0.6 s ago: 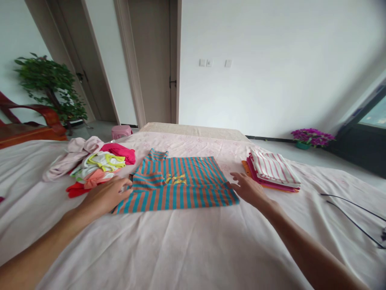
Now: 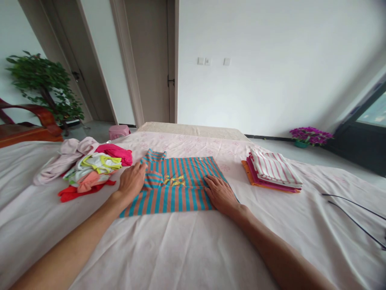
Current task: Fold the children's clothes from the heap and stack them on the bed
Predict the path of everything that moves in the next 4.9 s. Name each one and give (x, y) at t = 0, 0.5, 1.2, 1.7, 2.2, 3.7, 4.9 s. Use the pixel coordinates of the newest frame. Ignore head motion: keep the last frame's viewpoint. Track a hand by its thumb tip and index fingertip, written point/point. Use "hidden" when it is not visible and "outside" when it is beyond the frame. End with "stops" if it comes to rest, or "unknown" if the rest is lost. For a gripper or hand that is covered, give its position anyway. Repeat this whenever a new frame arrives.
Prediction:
teal and orange striped shirt: (175, 186) (175, 186) (175, 186) (175, 186) hidden (179, 189) (174, 194)
left hand: (143, 172)/(145, 169) (167, 193)/(167, 178) (150, 178)/(148, 169) (159, 180)/(160, 172) unknown
right hand: (206, 187)/(204, 179) (201, 194)/(200, 180) (214, 182)/(216, 173) (214, 184)/(214, 173) (213, 183)/(214, 173) (216, 163)/(213, 164) (217, 180)/(219, 180)

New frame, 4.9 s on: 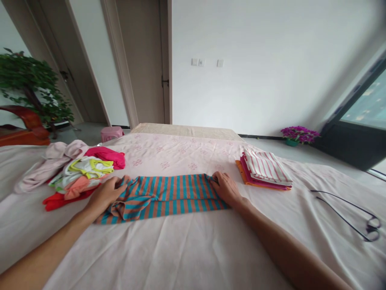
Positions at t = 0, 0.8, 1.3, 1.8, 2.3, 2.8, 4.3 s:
teal and orange striped shirt: (168, 197) (181, 181) (181, 181) (178, 181) (186, 180) (180, 184) (185, 182)
left hand: (127, 186)/(122, 185) (135, 175)/(135, 174) (143, 187)/(145, 186) (134, 174)/(136, 177) (143, 176)/(141, 170) (144, 160)/(141, 156) (144, 187)/(152, 185)
right hand: (212, 181)/(213, 180) (218, 176)/(216, 174) (225, 184)/(217, 184) (218, 181)/(211, 180) (173, 181)/(167, 181) (176, 163)/(169, 162) (233, 185)/(226, 185)

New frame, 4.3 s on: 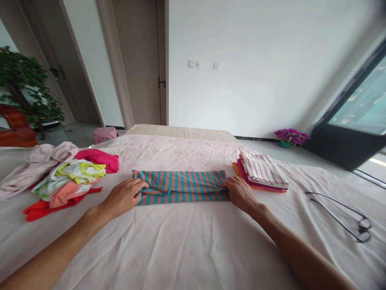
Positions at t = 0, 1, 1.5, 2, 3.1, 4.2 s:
left hand: (139, 192)/(147, 190) (161, 179)/(157, 169) (129, 173)/(128, 172) (127, 193)/(120, 200) (156, 204)/(163, 191) (148, 195)/(153, 185)
right hand: (231, 188)/(224, 189) (206, 183)/(204, 174) (215, 181)/(216, 172) (215, 180)/(215, 173) (217, 180)/(218, 173) (225, 178)/(230, 173)

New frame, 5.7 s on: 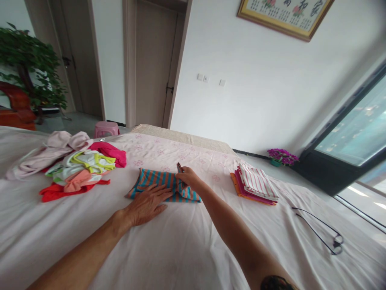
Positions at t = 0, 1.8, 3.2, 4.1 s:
teal and orange striped shirt: (168, 185) (178, 186) (169, 186) (174, 189)
right hand: (173, 175)/(177, 175) (205, 184)/(201, 178) (192, 185)/(193, 185) (176, 174)/(179, 164)

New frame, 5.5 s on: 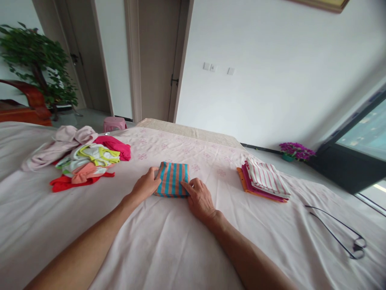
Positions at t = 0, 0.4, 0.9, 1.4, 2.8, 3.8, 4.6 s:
left hand: (159, 178)/(158, 170) (162, 172)/(162, 165) (171, 175)/(168, 166) (154, 175)/(155, 168) (156, 195)/(157, 183) (185, 175)/(189, 174) (181, 169)/(181, 164)
right hand: (192, 195)/(181, 183) (194, 189)/(186, 179) (177, 179)/(179, 168) (193, 176)/(190, 169) (196, 189)/(200, 180) (179, 205)/(171, 195) (180, 207)/(173, 196)

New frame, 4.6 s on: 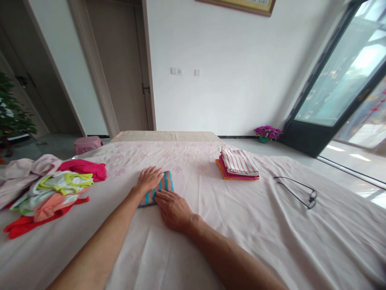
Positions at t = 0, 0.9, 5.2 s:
teal and orange striped shirt: (158, 188) (158, 188) (239, 158)
left hand: (162, 174)/(161, 169) (159, 185)/(159, 176) unknown
right hand: (162, 210)/(153, 202) (165, 209)/(155, 208) (247, 155)/(247, 155)

